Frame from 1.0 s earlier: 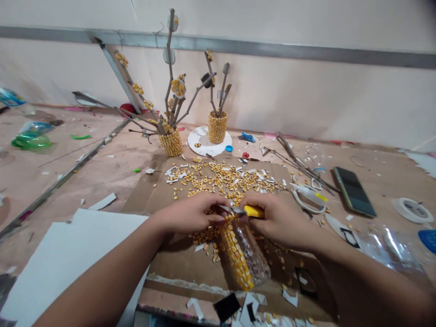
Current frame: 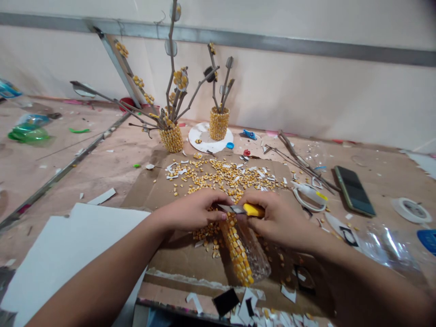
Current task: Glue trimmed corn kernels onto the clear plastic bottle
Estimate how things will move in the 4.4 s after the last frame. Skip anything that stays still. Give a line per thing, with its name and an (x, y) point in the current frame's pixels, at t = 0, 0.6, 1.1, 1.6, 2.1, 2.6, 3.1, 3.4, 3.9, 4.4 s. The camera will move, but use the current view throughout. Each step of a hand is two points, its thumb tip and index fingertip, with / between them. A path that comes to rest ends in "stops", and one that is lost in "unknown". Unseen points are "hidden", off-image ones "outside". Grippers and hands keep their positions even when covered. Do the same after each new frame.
yellow utility knife: (249, 210) (248, 205) (252, 180) (255, 180) (254, 180) (254, 181) (254, 180) (256, 179) stops
small white disc with corn kernels on one side: (150, 166) (150, 166) (150, 166) (150, 166) (150, 166) (150, 166) (150, 166) (150, 166) (143, 168) (119, 155)
left hand: (229, 218)/(237, 214) (230, 217)/(236, 217) (199, 163)/(199, 161) (170, 123)/(157, 114) (163, 120)/(161, 118) (163, 120)/(162, 119) (162, 125)/(150, 101) (133, 163)/(135, 163) (145, 173)/(150, 173) (123, 150)/(121, 150)
right hand: (242, 218)/(237, 218) (236, 212)/(234, 210) (245, 184)/(247, 185) (249, 181)/(247, 182) (247, 182)/(247, 182) (247, 183)/(246, 182) (248, 182)/(246, 181) stops

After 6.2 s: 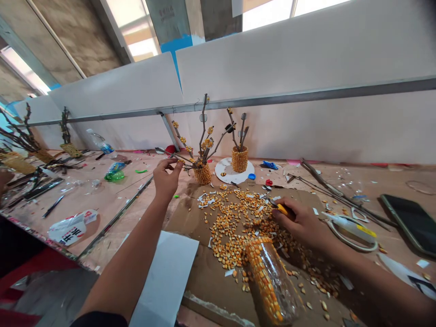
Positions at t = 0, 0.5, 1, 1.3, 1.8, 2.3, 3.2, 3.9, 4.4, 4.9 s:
small white disc with corn kernels on one side: (174, 165) (175, 165) (176, 165) (176, 165) (176, 165) (178, 163) (183, 162) stops
left hand: (181, 162)/(178, 161) (183, 163)/(182, 162) (184, 163)/(181, 166) (184, 163)/(181, 167) (184, 164)/(181, 167) (185, 165)/(181, 165) (254, 238)/(259, 234) (248, 245)/(259, 237) (229, 214)/(239, 210) (260, 218)/(260, 218)
right hand: (274, 211)/(273, 211) (274, 211)/(272, 210) (273, 212)/(272, 211) (273, 212)/(272, 211) (273, 212)/(272, 212) (273, 213)/(272, 213) (281, 217)/(281, 215) (285, 216)/(284, 218) (281, 221)/(284, 226) (260, 212)/(263, 219)

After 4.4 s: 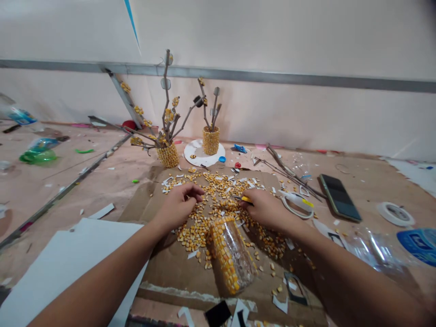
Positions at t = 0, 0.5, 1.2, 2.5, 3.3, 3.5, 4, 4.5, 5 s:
yellow utility knife: (245, 199) (240, 194) (240, 206) (246, 213) (251, 223) (251, 222) (250, 222) (253, 212) (255, 192)
left hand: (194, 200)/(204, 195) (223, 202)/(224, 202) (221, 201)/(217, 208) (222, 213)/(223, 216) (220, 237)/(228, 226) (220, 237)/(228, 226) (221, 236)/(228, 224) (205, 223)/(213, 214) (126, 213)/(134, 209)
right hand: (244, 203)/(246, 207) (224, 196)/(226, 203) (226, 212)/(237, 209) (230, 217)/(222, 216) (233, 230)/(238, 239) (233, 229)/(237, 237) (232, 230)/(237, 239) (231, 215)/(241, 225) (235, 195)/(246, 207)

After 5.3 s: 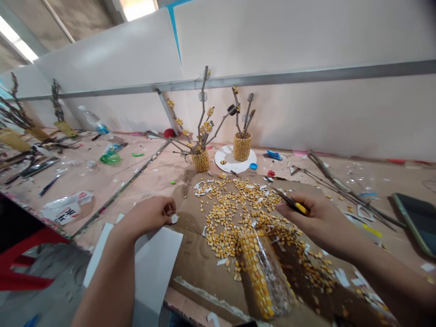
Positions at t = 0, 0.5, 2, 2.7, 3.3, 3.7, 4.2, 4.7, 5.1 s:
yellow utility knife: (297, 206) (289, 204) (282, 211) stops
small white glue bottle: (362, 227) (362, 227) (335, 203) (299, 223) (295, 227) stops
small white disc with corn kernels on one side: (174, 218) (176, 204) (251, 211) (254, 219) stops
left hand: (167, 221)/(172, 216) (183, 208)/(180, 206) (259, 221)/(254, 207) (264, 230)/(259, 214) stops
right hand: (273, 203)/(291, 220) (271, 203)/(282, 216) (331, 208)/(323, 201) (289, 222)/(291, 216) (286, 227)/(289, 229) (286, 228)/(289, 231) stops

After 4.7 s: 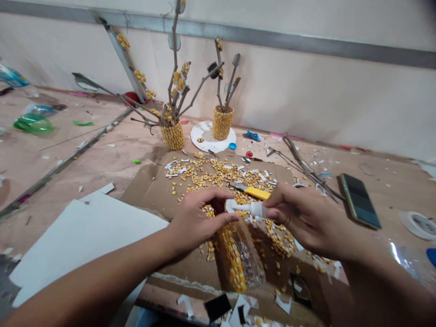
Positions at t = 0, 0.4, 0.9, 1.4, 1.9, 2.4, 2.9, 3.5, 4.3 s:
small white glue bottle: (272, 210) (272, 210) (271, 212) (270, 210) (271, 211) (277, 207) (293, 196) (287, 196) (280, 201)
left hand: (240, 217)/(235, 199) (240, 218)/(236, 200) (240, 218)/(236, 201) (240, 218)/(236, 201) (240, 219)/(236, 203) (240, 218)/(235, 202) (236, 213)/(232, 197) (244, 223)/(235, 208) (244, 222)/(236, 209)
right hand: (263, 212)/(268, 217) (264, 211)/(267, 216) (262, 212)/(268, 219) (263, 209)/(267, 215) (263, 210)/(268, 217) (271, 208)/(273, 210) (279, 203)/(280, 189) (271, 186)/(273, 193) (265, 188)/(267, 195)

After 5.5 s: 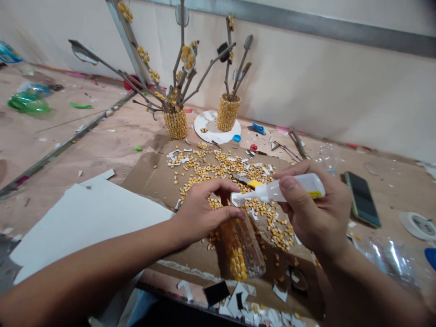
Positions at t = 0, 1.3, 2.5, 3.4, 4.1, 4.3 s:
small white glue bottle: (293, 189) (311, 180) (306, 195) (306, 195) hidden hidden
small white disc with corn kernels on one side: (238, 199) (230, 191) (212, 177) (191, 145) (137, 115) (135, 113)
left hand: (247, 212)/(241, 195) (237, 202)/(230, 190) (224, 186)/(207, 184) (185, 155)/(191, 151) (130, 127)/(127, 110) (138, 117)/(136, 103)
right hand: (278, 179)/(276, 184) (304, 180)/(305, 180) (212, 175)/(216, 175) (183, 152)/(197, 144) (133, 124)/(144, 114) (129, 120)/(141, 111)

